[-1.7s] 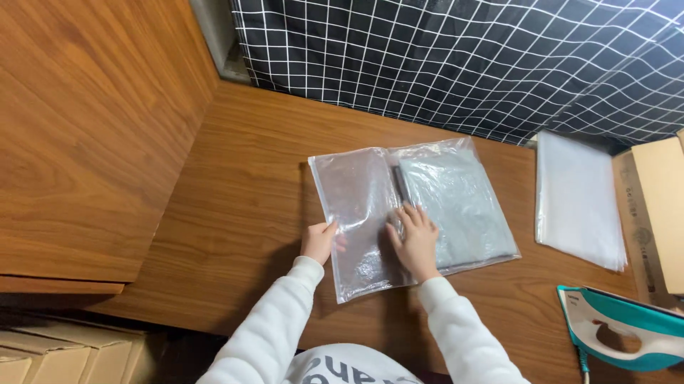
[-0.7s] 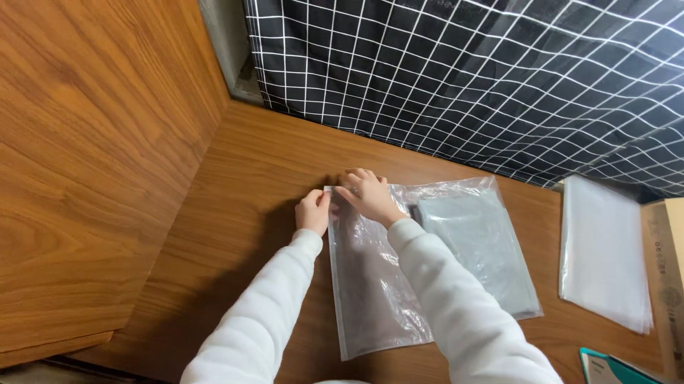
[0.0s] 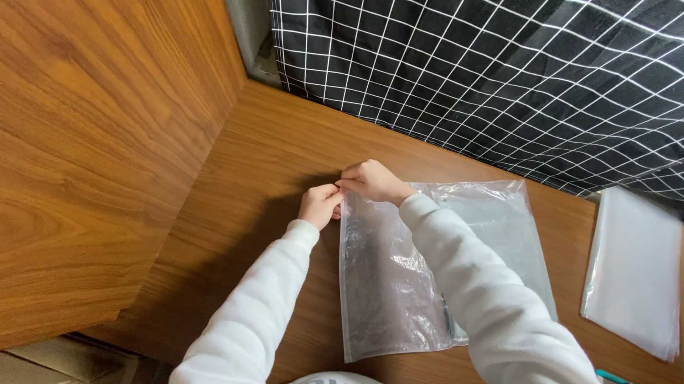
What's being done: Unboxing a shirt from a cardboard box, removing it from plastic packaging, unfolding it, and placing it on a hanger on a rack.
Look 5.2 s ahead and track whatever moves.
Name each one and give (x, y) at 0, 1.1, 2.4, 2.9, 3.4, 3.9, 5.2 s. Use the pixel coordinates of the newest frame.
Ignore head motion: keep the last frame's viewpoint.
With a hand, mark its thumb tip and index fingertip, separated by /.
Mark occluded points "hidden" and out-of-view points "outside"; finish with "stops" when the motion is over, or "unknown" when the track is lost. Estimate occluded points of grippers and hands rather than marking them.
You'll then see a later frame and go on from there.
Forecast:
clear plastic zip bag: (438, 267) (429, 280) (437, 278) (435, 281) (438, 282) (437, 273) (422, 265)
gray Champion T-shirt: (502, 251) (502, 251) (502, 251) (502, 251) (502, 251) (502, 251) (479, 271)
left hand: (345, 196)/(347, 197) (348, 339)/(341, 352) (360, 322)/(351, 334) (343, 305)/(339, 313) (358, 289)/(348, 291) (411, 247)/(416, 248) (448, 246)/(437, 242)
right hand: (340, 184)/(347, 189) (350, 177)/(362, 185) (353, 302)/(356, 270) (351, 299)/(350, 268) (364, 307)/(364, 272) (392, 327)/(390, 304) (540, 276)/(548, 270)

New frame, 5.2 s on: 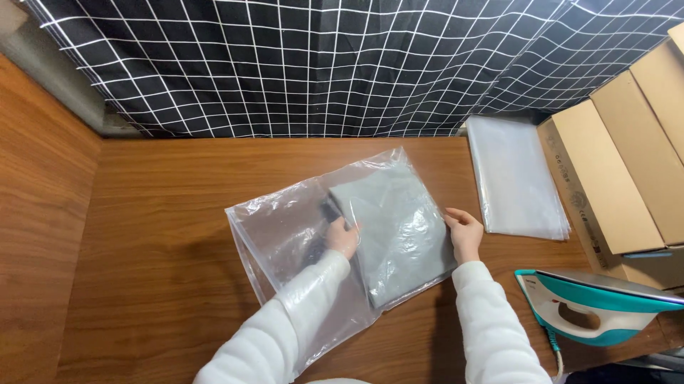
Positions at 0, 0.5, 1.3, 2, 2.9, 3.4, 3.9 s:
clear plastic zip bag: (347, 251) (373, 251) (409, 241) (396, 246) (394, 238) stops
gray Champion T-shirt: (391, 235) (311, 273) (220, 286) (206, 274) stops
stack of folded plastic bags: (514, 177) (514, 177) (514, 177) (514, 177) (516, 174) (518, 177) (517, 162)
left hand: (359, 225)/(350, 225) (270, 261)/(266, 266) (168, 259)/(143, 256) (341, 256)/(326, 228) (342, 251)/(330, 219) stops
right hand: (443, 217)/(447, 209) (470, 221)/(475, 213) (519, 219)/(520, 207) (414, 238)/(431, 222) (475, 187)/(486, 182) (497, 195)/(497, 188) (539, 195)/(533, 190)

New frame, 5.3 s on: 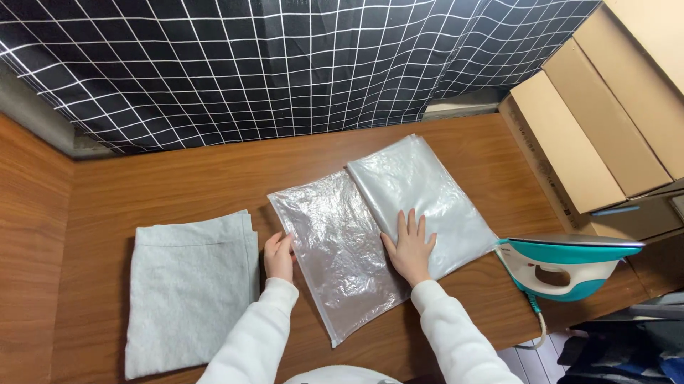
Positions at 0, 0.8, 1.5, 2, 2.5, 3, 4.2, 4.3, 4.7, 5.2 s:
clear plastic zip bag: (369, 235) (423, 202) (432, 191) (484, 165) (477, 170) stops
gray Champion T-shirt: (192, 293) (192, 293) (192, 293) (192, 293) (192, 293) (201, 284) (353, 259) (354, 258) (366, 250) (359, 251)
stack of folded plastic bags: (420, 205) (425, 206) (434, 194) (484, 165) (477, 170) stops
left hand: (294, 233)/(282, 232) (447, 213)/(440, 214) (347, 256)/(342, 234) (348, 256)/(342, 232) (248, 271)/(237, 261) (189, 329)/(142, 331) (360, 320)/(345, 277) (359, 317)/(346, 273) (367, 307)/(355, 265) (346, 226)/(351, 254)
right hand: (383, 233)/(401, 213) (523, 271)/(530, 258) (393, 226)/(400, 204) (442, 184)/(452, 171) (359, 241)/(370, 211) (219, 324)/(204, 291) (376, 215)/(377, 192) (380, 217)/(378, 199) (394, 211)/(398, 207) (352, 260)/(357, 253)

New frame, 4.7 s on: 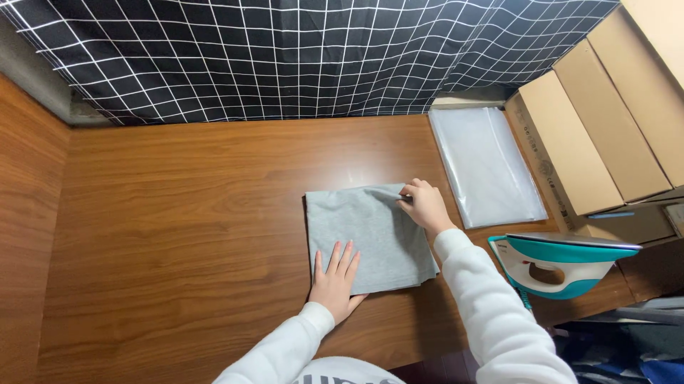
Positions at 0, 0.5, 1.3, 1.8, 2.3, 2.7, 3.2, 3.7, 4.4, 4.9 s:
gray Champion T-shirt: (369, 239) (366, 238) (324, 249) (303, 253) (303, 253) (303, 253) (303, 253) (300, 248) (315, 300) (311, 273)
left hand: (368, 294)/(358, 253) (352, 214)/(354, 242) (253, 238)/(247, 239) (206, 207)/(184, 191) (232, 258)/(217, 231) (298, 276)/(287, 244) (236, 337)/(229, 290) (221, 321)/(225, 293) (205, 351)/(198, 372) (201, 210)/(193, 212)
right hand: (399, 202)/(403, 198) (358, 247)/(363, 241) (373, 225)/(384, 202) (374, 226)/(385, 203) (377, 229)/(386, 205) (309, 245)/(315, 216) (389, 276)/(395, 241) (399, 277)/(395, 251) (429, 293)/(434, 304) (384, 175)/(394, 182)

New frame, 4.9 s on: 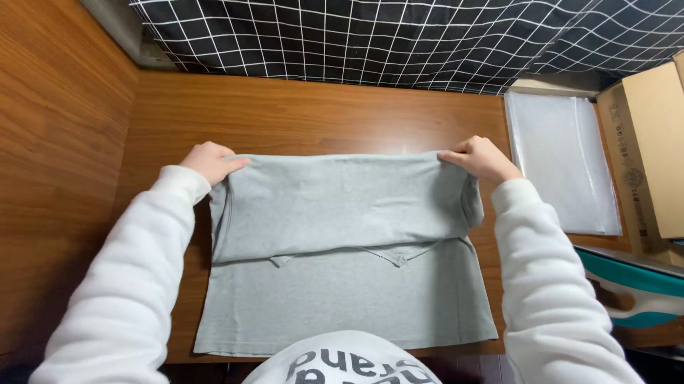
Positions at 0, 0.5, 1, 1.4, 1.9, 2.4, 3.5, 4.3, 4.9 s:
gray Champion T-shirt: (344, 245) (342, 237) (342, 237) (342, 237) (342, 237) (342, 237) (346, 224) (341, 202) (345, 221)
left hand: (251, 167)/(243, 168) (294, 145)/(277, 121) (260, 183)/(239, 159) (277, 247)/(258, 219) (272, 298)/(255, 268) (273, 298)/(269, 270) (271, 103)/(266, 109) (223, 201)/(210, 200) (234, 258)/(227, 274)
right hand: (442, 159)/(451, 167) (372, 141)/(381, 117) (416, 170)/(430, 151) (409, 229)/(423, 204) (415, 281)/(430, 252) (416, 291)/(427, 257) (424, 107)/(429, 113) (454, 208)/(471, 194) (465, 270)/(475, 262)

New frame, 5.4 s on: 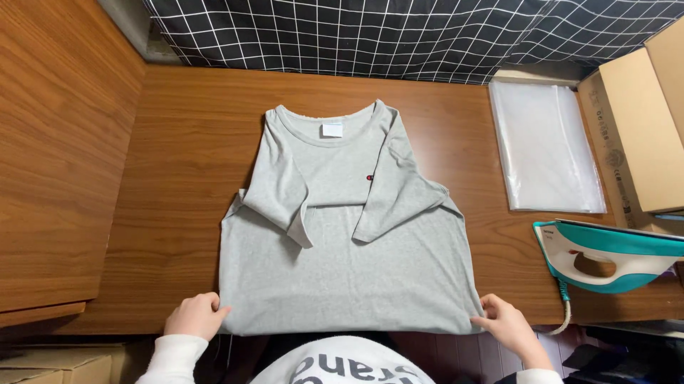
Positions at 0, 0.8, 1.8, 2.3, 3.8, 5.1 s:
gray Champion T-shirt: (342, 229) (340, 228) (337, 190) (340, 190) (337, 202) (337, 185)
left hand: (229, 307)/(212, 320) (273, 150)/(251, 150) (276, 98)/(268, 92) (317, 212)/(315, 177) (161, 162)/(156, 176) (263, 160)/(249, 138)
right hand: (473, 321)/(478, 314) (411, 155)/(427, 141) (403, 92)/(411, 72) (377, 212)/(370, 175) (423, 138)/(437, 121) (399, 160)/(411, 139)

